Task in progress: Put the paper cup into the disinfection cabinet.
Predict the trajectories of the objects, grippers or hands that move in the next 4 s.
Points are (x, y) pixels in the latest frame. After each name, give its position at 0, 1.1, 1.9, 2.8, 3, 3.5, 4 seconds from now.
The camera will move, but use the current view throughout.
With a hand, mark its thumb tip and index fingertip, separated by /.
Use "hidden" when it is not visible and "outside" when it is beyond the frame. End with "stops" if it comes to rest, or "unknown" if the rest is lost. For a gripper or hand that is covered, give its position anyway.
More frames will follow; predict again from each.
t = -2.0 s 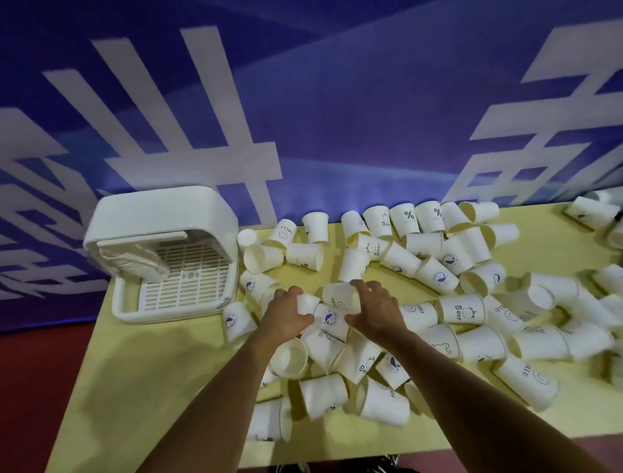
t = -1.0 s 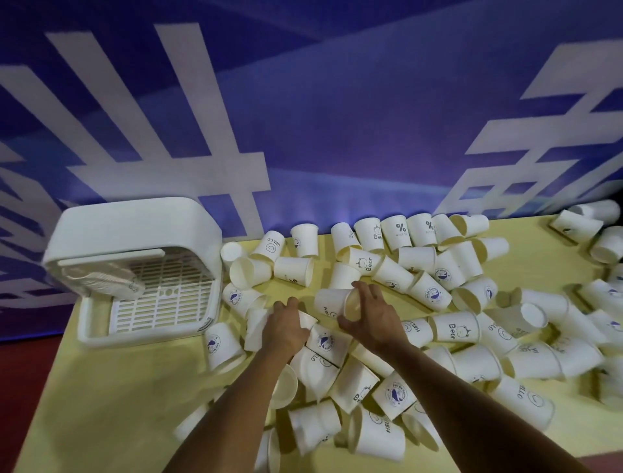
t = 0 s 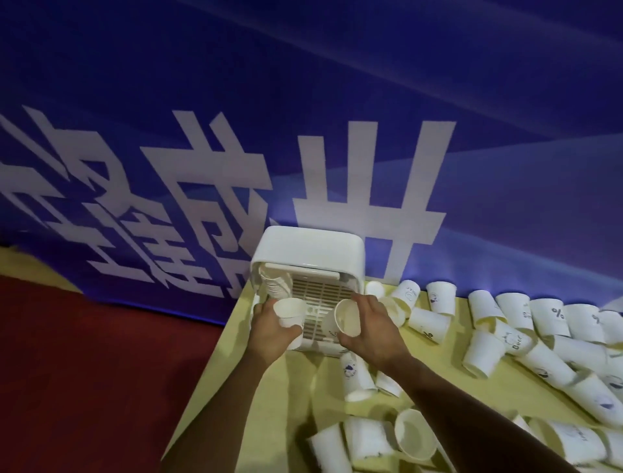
white paper cup: (290, 317) (271, 315) hidden hidden hidden hidden hidden
white paper cup: (343, 319) (313, 315) (272, 298) (272, 315) stops
left hand: (299, 329)/(280, 300) (277, 329)/(268, 300) (276, 316)/(263, 290) (316, 333)/(307, 313) (364, 349)/(356, 332) (535, 393)/(517, 371) outside/(584, 380)
right hand: (337, 333)/(350, 296) (302, 328)/(311, 294) (292, 309)/(304, 292) (349, 346)/(355, 325) (402, 360)/(408, 337) (583, 405)/(582, 379) outside

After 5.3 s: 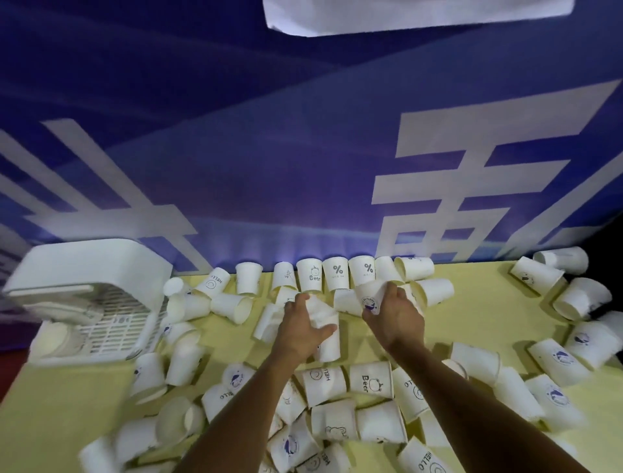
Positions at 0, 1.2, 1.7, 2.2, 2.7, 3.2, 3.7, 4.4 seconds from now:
white paper cup with blue logo: (321, 312) (34, 322) (45, 334) hidden hidden hidden hidden hidden
white paper cup with blue logo: (373, 297) (104, 328) (97, 324) (54, 331) (59, 324) (60, 337) stops
left hand: (335, 325)/(310, 297) (30, 336)/(5, 313) (43, 338)/(28, 317) (24, 347)/(17, 325) (34, 339)/(15, 320) (58, 349)/(54, 337) (163, 359)/(161, 349) (325, 359)/(315, 340)
right hand: (366, 309)/(386, 294) (78, 351)/(92, 314) (64, 347)/(83, 314) (52, 357)/(60, 321) (106, 356)/(109, 328) (115, 369)/(127, 338) (206, 372)/(219, 341) (384, 382)/(392, 351)

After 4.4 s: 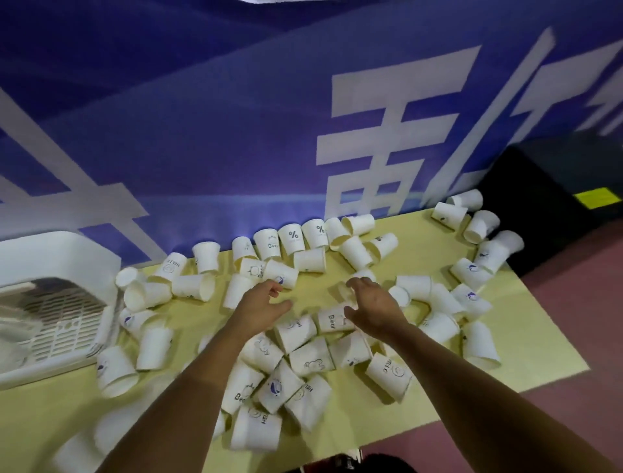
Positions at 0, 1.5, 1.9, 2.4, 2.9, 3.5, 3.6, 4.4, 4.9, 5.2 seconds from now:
white paper cup with blue logo: (471, 274) (461, 260) (436, 253) (334, 278) (190, 319) (42, 373) (16, 374) outside outside hidden
white paper cup with blue logo: (492, 257) (477, 241) (467, 238) (368, 265) (247, 299) (95, 338) (75, 339) (26, 327) (8, 333) outside
left hand: (294, 301)/(282, 290) (453, 266)/(453, 249) (435, 265)/(424, 246) (341, 294)/(318, 268) (202, 339)/(177, 314) (63, 388)/(32, 371) (36, 386)/(9, 368) outside outside outside
right hand: (346, 306)/(349, 283) (478, 239)/(475, 229) (470, 244)/(463, 219) (372, 279)/(376, 234) (248, 326)/(254, 279) (90, 368)/(93, 332) (63, 370)/(70, 330) (4, 354)/(15, 317) outside outside

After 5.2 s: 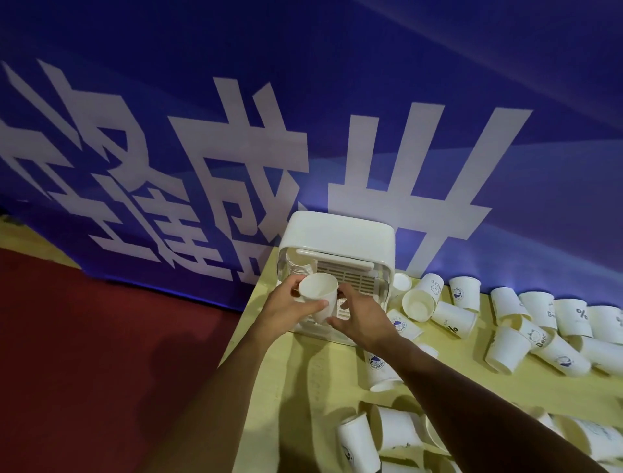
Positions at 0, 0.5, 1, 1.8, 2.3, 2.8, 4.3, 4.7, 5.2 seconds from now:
white paper cup with blue logo: (318, 295) (294, 283) (297, 293) stops
left hand: (326, 304)/(313, 282) (305, 298)/(283, 272) (308, 305)/(285, 278) (439, 344)/(422, 327) (583, 381)/(548, 353) outside outside outside outside
right hand: (326, 319)/(333, 286) (359, 331)/(357, 304) (371, 332)/(367, 308) (502, 370)/(499, 343) outside outside outside outside outside

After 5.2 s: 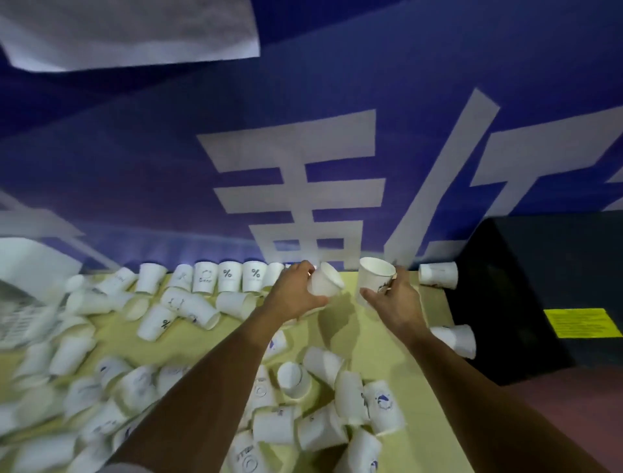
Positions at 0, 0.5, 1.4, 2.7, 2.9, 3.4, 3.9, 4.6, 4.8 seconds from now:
white paper cup: (325, 281) (146, 313) outside outside outside hidden hidden hidden hidden
white paper cup with Beer print: (376, 279) (203, 304) outside outside outside outside outside outside outside
left hand: (329, 300)/(314, 272) (151, 333)/(134, 306) outside outside outside outside outside outside outside
right hand: (362, 292)/(387, 272) (188, 325)/(215, 293) outside/(8, 299) outside outside outside outside outside outside

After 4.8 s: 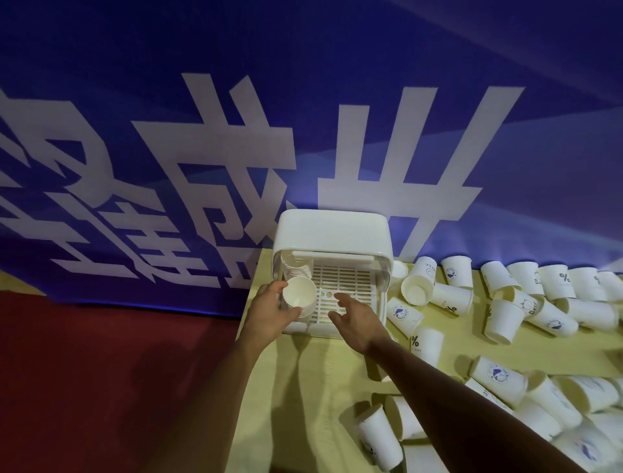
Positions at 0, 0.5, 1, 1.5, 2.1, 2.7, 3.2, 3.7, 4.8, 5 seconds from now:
white paper cup with blue logo: hidden hidden outside outside outside outside outside outside (552, 323) (519, 322)
white paper cup with blue logo: hidden hidden outside outside outside outside outside outside (586, 347) (555, 334)
left hand: (300, 310)/(287, 282) (379, 328)/(364, 309) (560, 343)/(530, 315) outside outside outside outside outside (596, 354)/(552, 314) (564, 355)/(520, 315)
right hand: (330, 311)/(335, 292) (415, 334)/(413, 311) (602, 353)/(594, 325) outside outside outside outside outside outside (617, 359)/outside

